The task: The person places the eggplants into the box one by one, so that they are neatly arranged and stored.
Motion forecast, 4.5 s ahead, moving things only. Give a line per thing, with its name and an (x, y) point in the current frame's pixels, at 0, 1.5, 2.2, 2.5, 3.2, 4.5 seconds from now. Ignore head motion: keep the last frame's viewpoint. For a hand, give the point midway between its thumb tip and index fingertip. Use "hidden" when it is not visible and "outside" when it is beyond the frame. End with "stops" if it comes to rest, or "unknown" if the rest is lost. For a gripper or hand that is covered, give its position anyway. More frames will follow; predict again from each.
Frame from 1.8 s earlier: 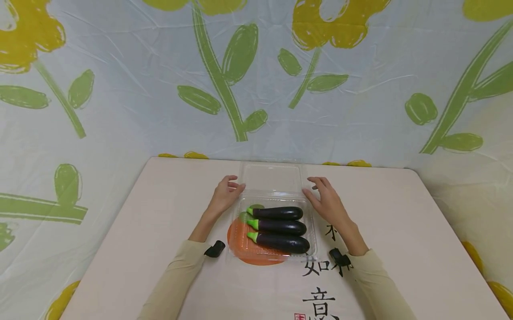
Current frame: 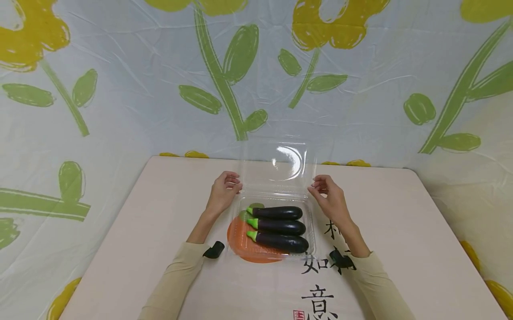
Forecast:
clear plastic clamshell box: (273, 210) (273, 218) (273, 222) stops
left hand: (241, 181) (239, 192) (237, 197) (237, 199) (234, 214) (231, 255)
right hand: (314, 185) (315, 198) (318, 204) (317, 206) (319, 221) (321, 261)

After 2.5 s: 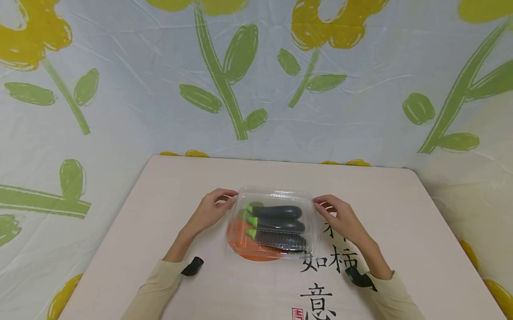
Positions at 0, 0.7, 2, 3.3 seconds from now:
left hand: (237, 198) (234, 212) (230, 253) (232, 248)
right hand: (317, 205) (318, 220) (320, 259) (319, 254)

